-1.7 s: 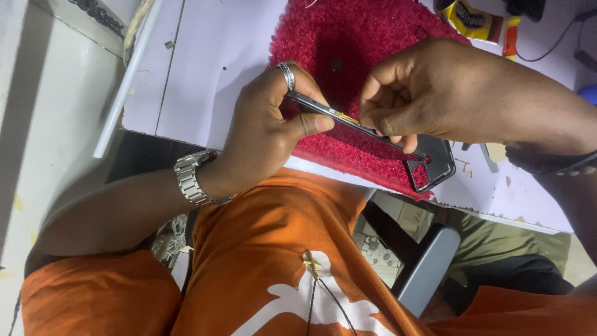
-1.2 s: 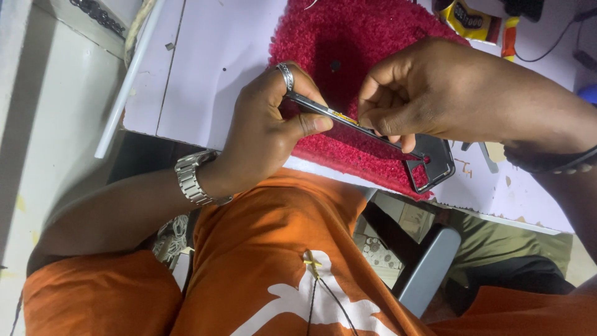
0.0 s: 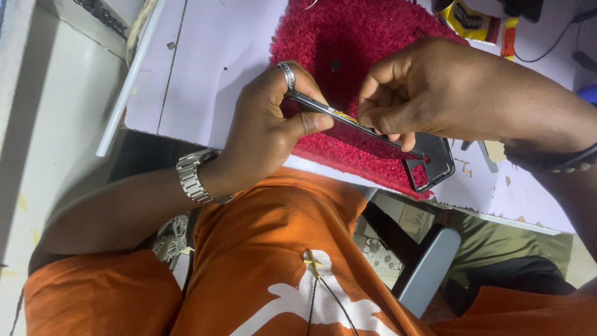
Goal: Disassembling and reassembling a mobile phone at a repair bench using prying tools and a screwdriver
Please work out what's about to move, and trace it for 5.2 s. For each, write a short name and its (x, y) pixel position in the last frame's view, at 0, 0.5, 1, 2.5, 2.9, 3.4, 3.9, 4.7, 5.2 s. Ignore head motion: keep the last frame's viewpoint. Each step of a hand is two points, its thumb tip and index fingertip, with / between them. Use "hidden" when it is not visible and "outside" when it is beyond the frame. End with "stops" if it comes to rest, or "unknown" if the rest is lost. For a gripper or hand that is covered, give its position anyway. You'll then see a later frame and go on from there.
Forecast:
opened smartphone with exposed battery and circuit board: (352, 124) (351, 123) (351, 124) (352, 124) (352, 124) (352, 124) (352, 124) (350, 121) (361, 176)
left hand: (332, 118)/(319, 104) (331, 118)/(318, 104) (331, 118)/(317, 104) (332, 118)/(316, 104) (331, 118)/(317, 104) (331, 118)/(316, 104) (331, 117)/(317, 103) (328, 116)/(315, 100) (346, 165)/(346, 112)
right hand: (381, 128)/(368, 132) (379, 128)/(370, 133) (379, 128)/(366, 133) (381, 129)/(365, 131) (381, 129)/(367, 130) (382, 129)/(367, 131) (379, 130)/(364, 129) (374, 119)/(366, 118) (356, 231)/(371, 134)

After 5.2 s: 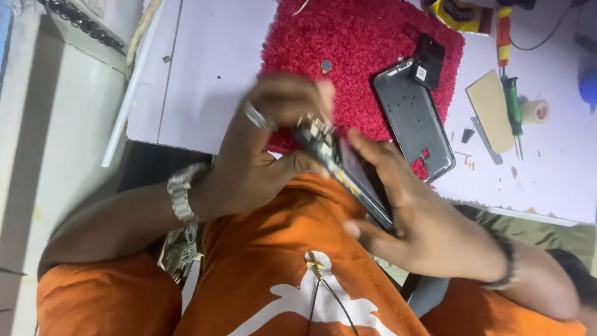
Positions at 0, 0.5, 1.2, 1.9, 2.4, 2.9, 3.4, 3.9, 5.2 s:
opened smartphone with exposed battery and circuit board: (345, 175) (332, 131) (345, 134) (346, 135) (346, 141) (343, 145) (343, 142) (342, 142) (363, 131)
left hand: (327, 164)/(324, 114) (330, 150)/(328, 111) (333, 153)/(338, 126) (336, 156)/(338, 129) (336, 160)/(334, 126) (333, 166)/(332, 136) (334, 158)/(336, 124) (333, 157)/(336, 128) (266, 84)/(337, 48)
right hand: (347, 229)/(356, 133) (323, 198)/(365, 129) (358, 135)/(379, 126) (344, 129)/(356, 121) (342, 134)/(355, 127) (342, 145)/(362, 138) (419, 104)/(424, 93) (394, 96)/(401, 74) (395, 102)/(399, 81)

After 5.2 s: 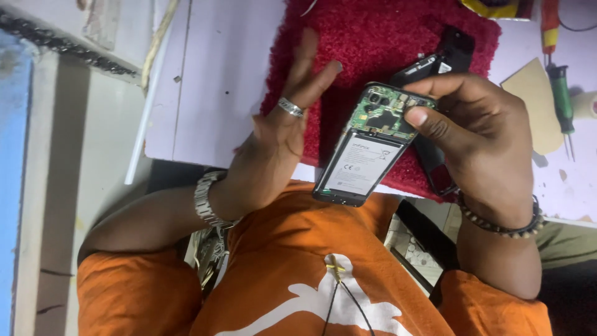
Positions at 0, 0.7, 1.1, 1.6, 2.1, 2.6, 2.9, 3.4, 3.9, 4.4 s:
opened smartphone with exposed battery and circuit board: (373, 143) (365, 137) (359, 138) (359, 141) (368, 144) (369, 145) (366, 146) (358, 146) (350, 141) (349, 143)
left hand: (255, 114)/(334, 65) (344, 166)/(348, 120) (345, 163)/(348, 114) (345, 172)/(341, 113) (344, 174)/(346, 122) (344, 174)/(347, 125) (344, 173)/(346, 121) (343, 172)/(341, 116) (342, 168)/(340, 114) (340, 170)/(339, 123)
right hand: (407, 112)/(412, 88) (432, 99)/(420, 80) (516, 111)/(536, 106) (447, 119)/(461, 97) (416, 114)/(420, 84) (407, 120)/(422, 100) (478, 106)/(492, 90) (550, 142)/(546, 131) (504, 131)/(525, 132) (545, 147)/(557, 137)

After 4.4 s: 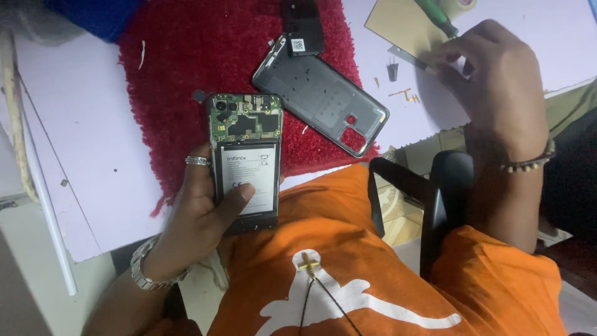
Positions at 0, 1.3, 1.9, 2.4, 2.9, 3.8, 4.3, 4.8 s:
flat metal prying blade: (416, 62) (457, 61) hidden hidden hidden (311, 77) (294, 111) (274, 121)
small orange flex cable: (404, 94) (404, 94) (404, 94) (404, 94) (409, 88) hidden hidden (369, 85)
right hand: (436, 65)/(440, 51) (474, 36)/(505, 60) (527, 55)/(509, 73) (425, 107)/(420, 81) (425, 82)/(427, 85) (376, 79)/(370, 81) (337, 109)/(349, 106) (324, 128)/(332, 123)

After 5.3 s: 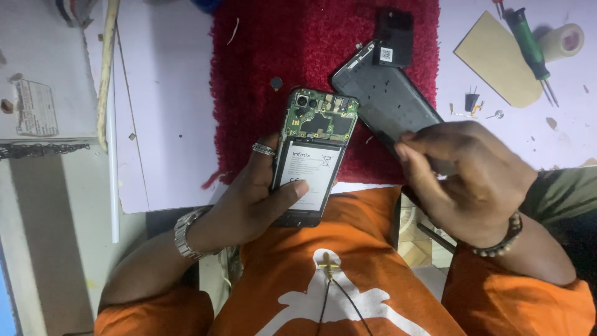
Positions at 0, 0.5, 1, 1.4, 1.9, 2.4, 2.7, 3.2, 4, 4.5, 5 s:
flat metal prying blade: (396, 140) (399, 111) (410, 110) (419, 109) (417, 113) (417, 105) (416, 111) (427, 113) (393, 138) (407, 134) (393, 113)
left hand: (302, 184)/(298, 131) (295, 183)/(292, 126) (300, 188)/(297, 134) (303, 190)/(298, 140) (304, 190)/(298, 141) (302, 189)/(299, 144) (303, 190)/(299, 142) (302, 189)/(298, 139) (308, 193)/(307, 148) (302, 192)/(302, 135) (296, 191)/(301, 130)
right hand: (399, 151)/(414, 152) (407, 123)/(420, 117) (429, 112)/(431, 111) (443, 95)/(432, 106) (442, 100)/(433, 108) (435, 89)/(427, 95) (442, 104)/(435, 102) (448, 105)/(444, 106) (406, 144)/(410, 146) (417, 138)/(416, 136) (408, 112)/(405, 106)

